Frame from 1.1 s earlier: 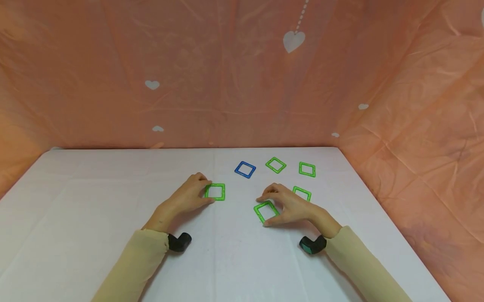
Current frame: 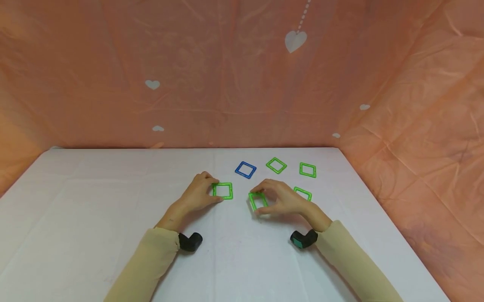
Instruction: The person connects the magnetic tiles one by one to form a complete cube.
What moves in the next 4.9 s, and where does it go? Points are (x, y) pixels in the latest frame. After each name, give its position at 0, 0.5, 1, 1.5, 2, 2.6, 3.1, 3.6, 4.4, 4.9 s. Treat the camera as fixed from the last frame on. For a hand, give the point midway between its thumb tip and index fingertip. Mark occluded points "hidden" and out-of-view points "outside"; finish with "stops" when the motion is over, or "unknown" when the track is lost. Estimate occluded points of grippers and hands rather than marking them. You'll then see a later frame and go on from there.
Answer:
green square magnetic tile: (259, 203) (253, 193) (245, 188) (239, 185) (238, 184) (236, 184) (236, 184) (236, 183) (236, 180) (234, 178)
right hand: (251, 204) (246, 191) (241, 184) (237, 181) (235, 180) (234, 179) (234, 178) (234, 177) (236, 176) (238, 174)

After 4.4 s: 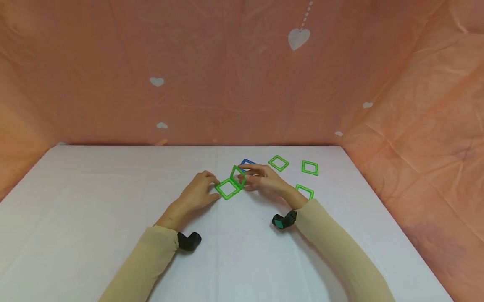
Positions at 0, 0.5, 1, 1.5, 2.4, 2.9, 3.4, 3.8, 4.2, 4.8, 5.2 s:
green square magnetic tile: (238, 177) (236, 176) (234, 173) (231, 172) stops
blue and orange magnetic tile: (249, 165) (249, 165) (249, 165) (248, 166) (247, 167) (249, 166) (250, 169) (251, 171) (250, 171) (247, 176) (246, 177)
left hand: (217, 191) (219, 193) (221, 184) (223, 177) stops
right hand: (239, 173) (240, 171) (237, 169) (234, 169) (243, 163) (245, 165) (247, 170) (248, 171) (248, 171) (245, 173) (243, 175)

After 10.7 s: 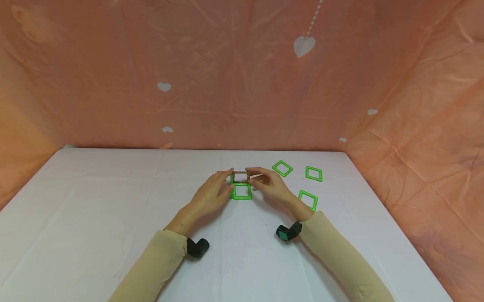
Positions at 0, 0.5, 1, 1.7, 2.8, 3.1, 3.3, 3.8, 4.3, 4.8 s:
green square magnetic tile: (283, 169) (283, 169) (283, 169) (283, 169) (282, 170) (280, 170) (278, 170) (271, 171) (267, 172) (261, 175)
right hand: (246, 176) (246, 177) (260, 171) (272, 166) (278, 169) (276, 168) (274, 167) (266, 167) (262, 168) (258, 171)

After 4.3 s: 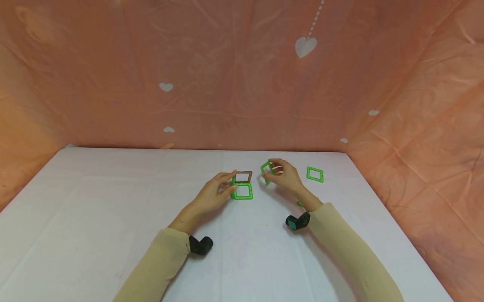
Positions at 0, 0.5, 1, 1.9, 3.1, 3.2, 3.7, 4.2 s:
green square magnetic tile: (268, 172) (262, 175) (260, 178) (256, 185) stops
right hand: (263, 168) (259, 171) (257, 175) (254, 183) (251, 180) stops

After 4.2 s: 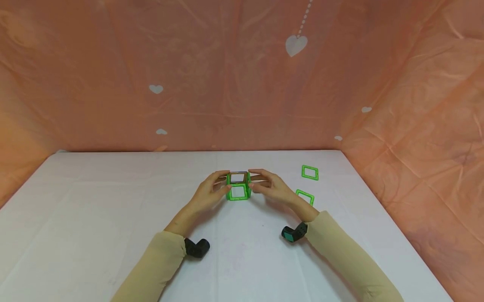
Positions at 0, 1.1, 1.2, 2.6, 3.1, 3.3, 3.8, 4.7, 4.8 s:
green square magnetic tile: (228, 185) (228, 189) (228, 189) (234, 194) (237, 192) stops
blue and orange magnetic tile: (238, 177) (236, 178) (236, 178) (231, 180) (230, 181) stops
green square magnetic tile: (249, 185) (248, 183) (248, 183) (243, 178) (240, 177) stops

